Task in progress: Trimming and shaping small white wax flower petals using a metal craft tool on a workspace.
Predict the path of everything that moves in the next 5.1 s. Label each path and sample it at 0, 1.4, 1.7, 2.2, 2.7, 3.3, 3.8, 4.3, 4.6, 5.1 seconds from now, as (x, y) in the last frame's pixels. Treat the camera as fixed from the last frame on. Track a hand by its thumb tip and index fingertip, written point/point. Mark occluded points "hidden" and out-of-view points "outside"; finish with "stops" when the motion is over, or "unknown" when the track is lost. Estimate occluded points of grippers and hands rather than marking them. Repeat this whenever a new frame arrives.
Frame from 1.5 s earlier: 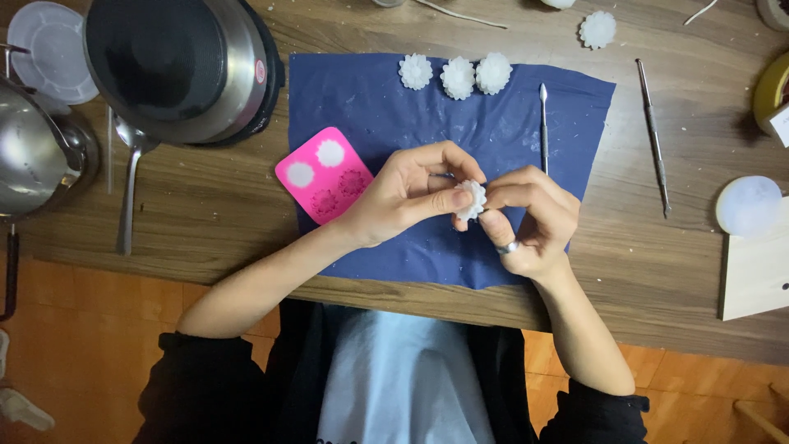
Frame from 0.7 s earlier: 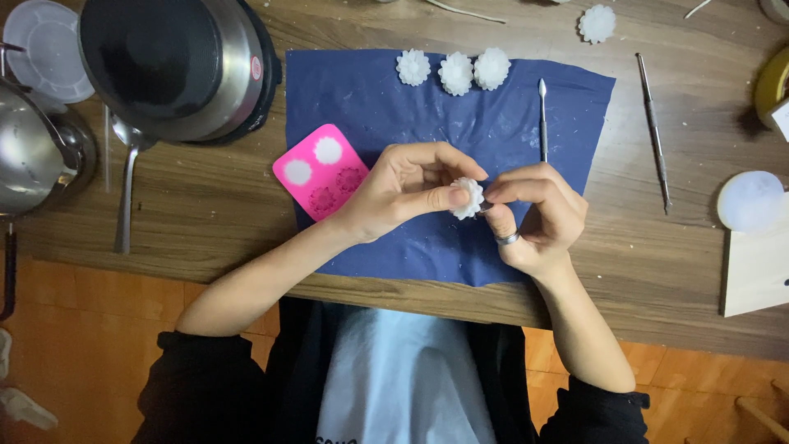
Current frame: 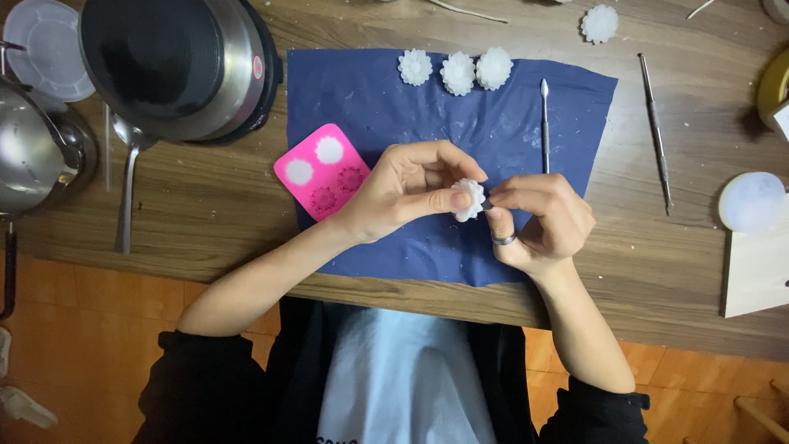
right hand: (489, 202)/(492, 200) (474, 208)/(478, 206) (476, 208)/(479, 203) (476, 213)/(479, 211) (475, 220)/(481, 214) (488, 200)/(491, 192) (488, 200)/(487, 196) (493, 201)/(493, 195) stops

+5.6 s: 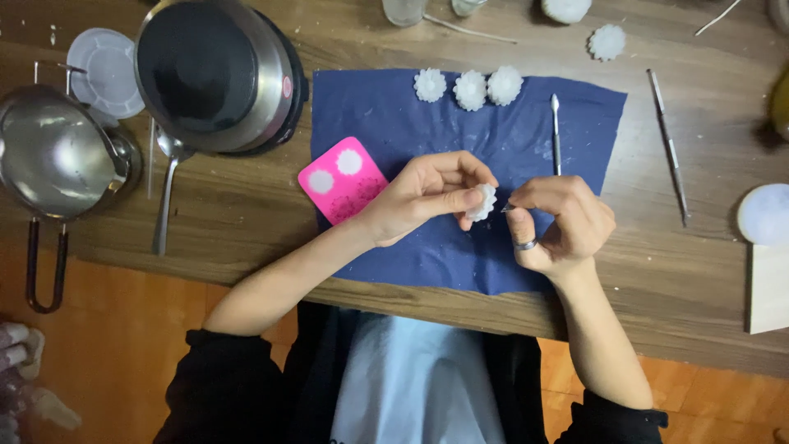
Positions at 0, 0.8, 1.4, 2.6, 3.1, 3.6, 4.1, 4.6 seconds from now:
small white wax flower: (481, 202) (481, 205) (482, 207) (476, 196) (478, 197) (480, 209) (479, 213) (480, 222)
flat metal craft blade: (507, 208) (499, 211) (499, 214) hidden (521, 199) stops
left hand: (482, 195)/(496, 186) (481, 199)/(498, 189) (483, 201)/(500, 191) (477, 194)/(492, 183) (482, 203)/(489, 188) (482, 210)/(487, 203) (483, 211)/(489, 205) (483, 216)/(489, 217)
right hand: (508, 206)/(512, 201) (501, 207)/(500, 201) (496, 211)/(499, 207) (490, 217)/(493, 212) (521, 201)/(514, 208) (513, 206)/(506, 210) (520, 212)/(505, 215) (517, 225)/(511, 219)

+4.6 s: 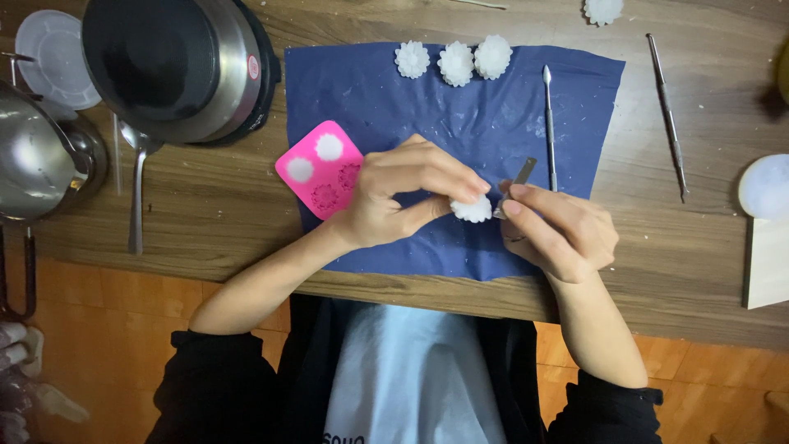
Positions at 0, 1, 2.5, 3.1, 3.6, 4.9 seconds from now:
small white wax flower: (471, 208) (469, 211) (474, 219) (462, 197) (457, 180) (458, 172)
flat metal craft blade: (515, 186) (515, 188) (498, 186) (499, 194) (509, 185) hidden
left hand: (473, 202)/(480, 204) (468, 200)/(482, 206) (477, 218)/(495, 207) (464, 202)/(473, 194) (461, 186)/(470, 171) (461, 178)/(474, 153)
right hand: (510, 210)/(504, 204) (509, 229)/(500, 212) (501, 229)/(494, 213) (507, 186)/(503, 190) (510, 184)/(507, 188) (516, 177)/(522, 172)

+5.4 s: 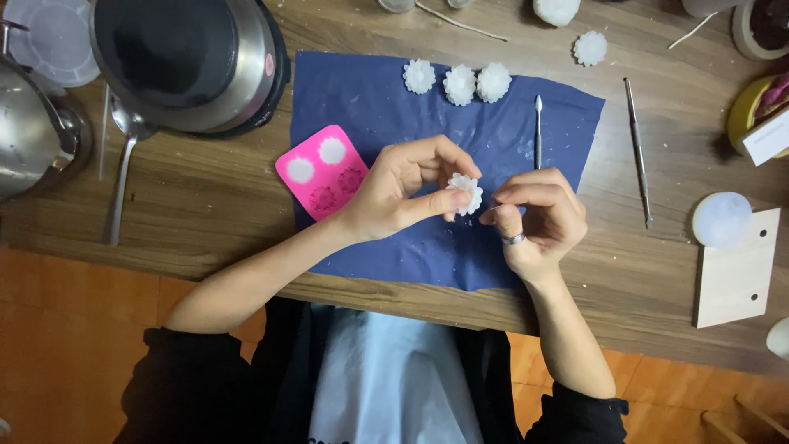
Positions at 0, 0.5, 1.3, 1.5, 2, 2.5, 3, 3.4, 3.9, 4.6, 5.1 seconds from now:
right hand: (498, 199)/(502, 195) (493, 204)/(495, 197) (489, 200)/(489, 198) (488, 202)/(488, 200) (485, 220)/(480, 213) (491, 205)/(493, 202) (487, 204)/(489, 201) (487, 207)/(488, 203) (485, 204)/(483, 204) (478, 221)/(482, 209) (488, 197)/(490, 197)

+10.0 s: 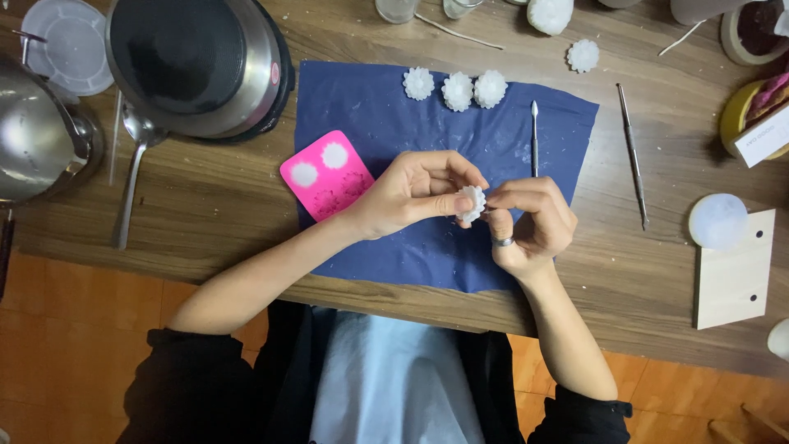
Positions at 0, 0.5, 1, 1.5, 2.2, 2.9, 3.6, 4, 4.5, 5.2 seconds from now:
small white wax flower: (471, 203) (468, 204) (467, 200) (466, 197) (468, 205) (461, 194) (456, 168) (447, 148) (451, 183) (424, 216)
flat metal craft blade: (488, 208) (487, 208) (485, 207) (484, 207) (489, 207) (493, 208) (484, 196) (479, 190) (487, 171) (491, 213)
left hand: (473, 204)/(486, 189) (472, 205)/(484, 189) (469, 202)/(482, 186) (470, 196)/(483, 180) (473, 204)/(486, 188) (464, 193)/(478, 175) (453, 183)/(468, 153) (449, 171)/(465, 129) (465, 194)/(470, 168) (441, 223)/(437, 203)
right hand: (488, 204)/(489, 199) (484, 204)/(481, 201) (487, 214)/(480, 213) (482, 203)/(486, 198) (485, 201)/(483, 199) (497, 207)/(500, 200) (512, 189)/(513, 184) (500, 170)/(501, 167) (497, 146)/(490, 149) (510, 184)/(502, 190)

